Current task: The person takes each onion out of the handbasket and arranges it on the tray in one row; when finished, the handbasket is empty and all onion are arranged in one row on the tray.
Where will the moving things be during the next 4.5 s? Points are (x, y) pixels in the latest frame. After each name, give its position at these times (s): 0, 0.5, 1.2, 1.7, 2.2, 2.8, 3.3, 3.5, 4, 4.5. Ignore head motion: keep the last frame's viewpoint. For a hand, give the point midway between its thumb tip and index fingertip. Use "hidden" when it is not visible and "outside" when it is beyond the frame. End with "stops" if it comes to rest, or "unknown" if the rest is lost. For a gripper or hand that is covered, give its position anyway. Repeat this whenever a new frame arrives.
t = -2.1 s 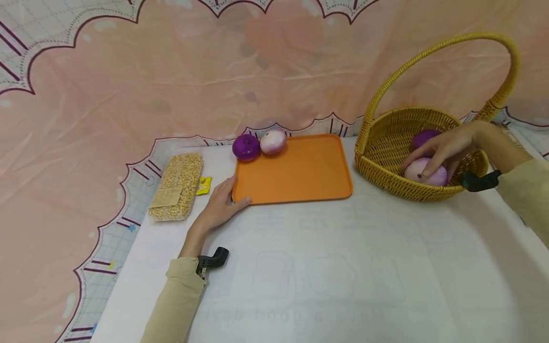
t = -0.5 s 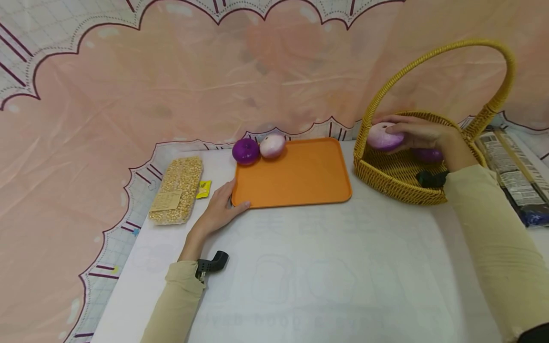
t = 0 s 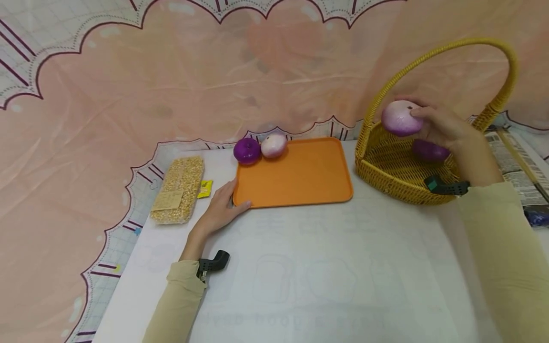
pale purple-white onion: (402, 118) (404, 138) (365, 157) (340, 157) (328, 157) (318, 141) (304, 132) (303, 134) (303, 138) (304, 139)
right hand: (393, 105) (394, 124) (354, 146) (329, 152) (316, 152) (309, 135) (297, 126) (295, 128) (295, 133) (296, 132)

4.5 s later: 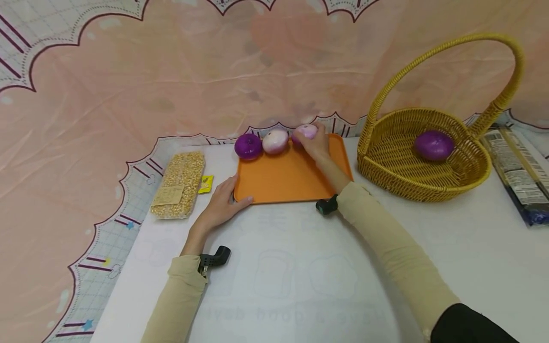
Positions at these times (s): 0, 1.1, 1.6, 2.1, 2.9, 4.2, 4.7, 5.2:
right hand: (298, 129) (296, 129) (293, 131) (292, 132) (298, 117) (322, 113) (388, 115) (405, 103)

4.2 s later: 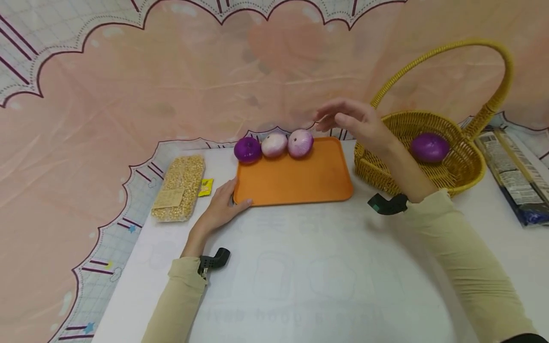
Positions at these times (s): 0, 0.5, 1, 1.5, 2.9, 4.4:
dark purple onion: (430, 148) (430, 148) (430, 148) (430, 148) (416, 144) (417, 143)
right hand: (319, 116) (382, 118) (399, 106) (400, 110) (395, 137) (394, 136)

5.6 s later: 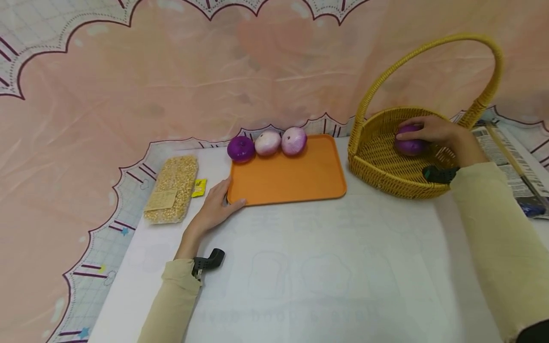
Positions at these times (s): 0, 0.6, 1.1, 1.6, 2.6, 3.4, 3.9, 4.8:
dark purple onion: (412, 140) (408, 122) (405, 138) (404, 145) (355, 166) (322, 137) stops
right hand: (391, 132) (389, 110) (379, 131) (377, 142) (330, 165) (308, 123) (313, 124) (311, 127)

